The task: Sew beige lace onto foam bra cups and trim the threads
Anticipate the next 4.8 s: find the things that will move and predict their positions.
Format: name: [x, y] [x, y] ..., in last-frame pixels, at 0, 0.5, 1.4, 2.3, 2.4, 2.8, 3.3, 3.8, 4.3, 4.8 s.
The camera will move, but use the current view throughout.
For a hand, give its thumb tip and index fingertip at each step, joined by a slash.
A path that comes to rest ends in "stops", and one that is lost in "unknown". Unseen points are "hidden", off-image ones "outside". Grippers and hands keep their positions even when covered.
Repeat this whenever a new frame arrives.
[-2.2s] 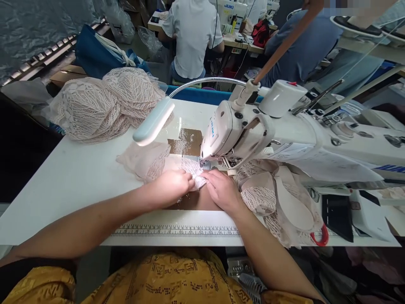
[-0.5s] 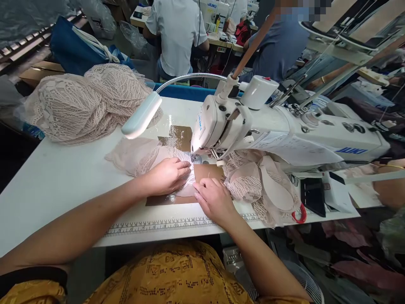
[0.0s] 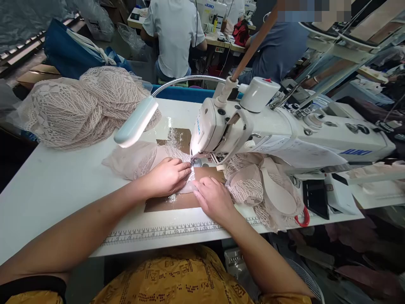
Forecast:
beige lace bra with two joined foam cups: [158, 160] [156, 158] [150, 151] [156, 178] [156, 176] [154, 184] [151, 190] [154, 193] stops
small metal thread snips: hidden hidden hidden hidden [243, 205] [188, 180] [179, 179] [180, 182] [177, 184] [181, 182]
left hand: [187, 179]/[191, 171] [181, 171]/[189, 166] [178, 167]/[180, 155] [169, 173]/[172, 155] [169, 174]/[173, 162] [172, 177]/[173, 177] [173, 183]/[173, 185] [175, 186]/[173, 191] [178, 193]/[163, 194] [175, 189]/[173, 191]
right hand: [196, 191]/[193, 187] [196, 182]/[191, 177] [231, 197]/[226, 188] [235, 196]/[228, 193] [243, 198]/[234, 195] [194, 189]/[185, 177] [180, 185]/[176, 178] [180, 185]/[177, 182] [177, 187]/[177, 186] [181, 187]/[180, 183]

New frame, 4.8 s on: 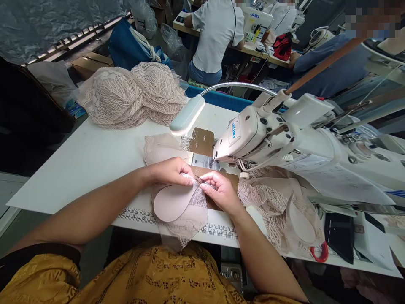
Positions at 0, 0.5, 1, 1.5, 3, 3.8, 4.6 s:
beige lace bra with two joined foam cups: [175, 186] [176, 187] [176, 189] [176, 189] [181, 191] [183, 189] [184, 194]
small metal thread snips: [200, 180] [199, 181] [198, 181] [199, 179] [210, 185] [209, 183] [202, 183]
left hand: [194, 185]/[191, 186] [197, 186]/[184, 186] [197, 188]/[186, 187] [198, 189]/[188, 187] [198, 186]/[195, 184] [199, 182]/[200, 184] [203, 189]/[190, 193]
right hand: [199, 185]/[199, 181] [198, 184]/[197, 183] [197, 184]/[196, 184] [198, 182]/[198, 180] [208, 190]/[204, 184] [209, 188]/[206, 184] [201, 185]/[197, 184]

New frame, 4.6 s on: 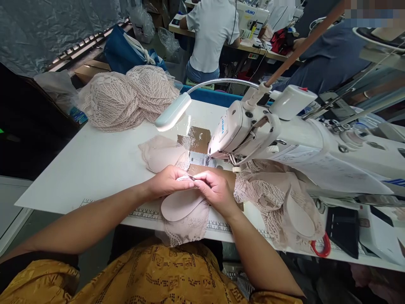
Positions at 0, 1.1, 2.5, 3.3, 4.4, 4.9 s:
beige lace bra with two joined foam cups: [178, 190] [194, 192] [192, 195] stops
small metal thread snips: [196, 179] [206, 178] [196, 168] [193, 170] [191, 170] [190, 172]
left hand: [196, 184]/[185, 189] [179, 164]/[179, 166] [189, 174]/[191, 176] [189, 174]/[190, 176] [191, 178]/[188, 182] [191, 179]/[184, 182]
right hand: [195, 181]/[192, 180] [202, 182]/[198, 181] [197, 172]/[193, 166] [193, 177]/[193, 172] [189, 174]/[191, 171] [189, 176]/[191, 173]

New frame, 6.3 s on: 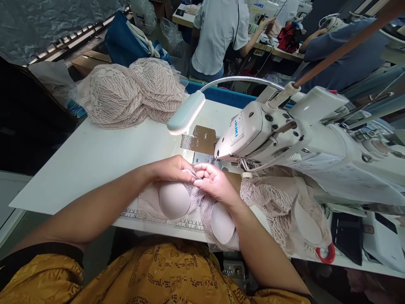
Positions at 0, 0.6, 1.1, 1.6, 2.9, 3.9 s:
beige lace bra with two joined foam cups: [198, 203] [198, 202] [198, 196] [200, 199] [199, 194] [199, 204]
small metal thread snips: [196, 175] [200, 169] [205, 174] [208, 171] [204, 170] [196, 173]
left hand: [196, 182]/[194, 185] [188, 170]/[184, 171] [186, 162]/[180, 165] [193, 177]/[191, 173] [189, 168]/[186, 172] [195, 179]/[187, 181]
right hand: [194, 179]/[195, 171] [196, 173]/[196, 174] [198, 178]/[200, 176] [198, 174]/[201, 175] [204, 173]/[208, 167] [194, 177]/[195, 173]

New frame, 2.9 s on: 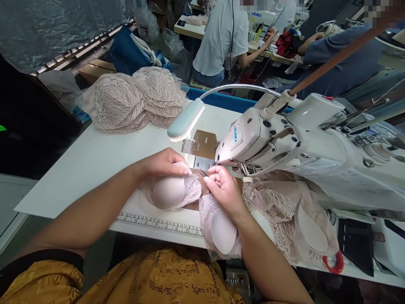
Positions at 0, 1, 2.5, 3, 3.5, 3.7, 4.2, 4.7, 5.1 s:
beige lace bra with two joined foam cups: [199, 199] [199, 210] [202, 213] [204, 203] [189, 194] [151, 159] [140, 103] [137, 94] [137, 94]
small metal thread snips: [204, 175] [197, 178] [197, 177] [237, 198] [235, 195] [183, 162] [165, 116] [271, 217] [277, 234]
left hand: [190, 173]/[186, 176] [195, 184]/[187, 186] [196, 182]/[194, 185] [188, 182]/[191, 178] [149, 179]/[147, 186] [109, 138]/[111, 142] [132, 111]/[126, 85] [149, 172]/[160, 153] [271, 221]/[273, 193]
right hand: [205, 178]/[208, 172] [195, 181]/[196, 178] [199, 180]/[198, 179] [226, 207]/[227, 193] [224, 192]/[220, 196] [180, 159]/[174, 161] [165, 115]/[158, 103] [263, 211]/[261, 204] [270, 231]/[264, 223]

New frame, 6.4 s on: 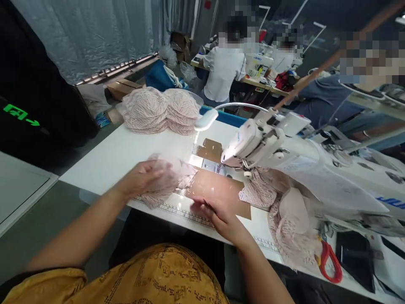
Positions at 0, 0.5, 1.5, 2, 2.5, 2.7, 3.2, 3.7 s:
small metal thread snips: [208, 206] [182, 182] [261, 205] stops
foam bra cup with beige lace: [172, 172] [166, 169] [176, 172] [152, 146] stops
foam bra cup with beige lace: [154, 191] [157, 195] [204, 232] [225, 241] [223, 204] [202, 226] [208, 227] [214, 228]
left hand: [168, 170]/[171, 172] [170, 194]/[176, 189] [184, 183]/[188, 174] [204, 157]/[205, 147] [193, 253]/[214, 220] [194, 232]/[197, 231] [199, 252]/[219, 227] [219, 214]/[223, 209]
right hand: [203, 203]/[191, 198] [180, 181]/[175, 182] [212, 225]/[210, 220] [238, 233]/[230, 225] [223, 232]/[220, 229] [208, 225]/[210, 225] [219, 221]/[213, 216] [221, 218]/[220, 200]

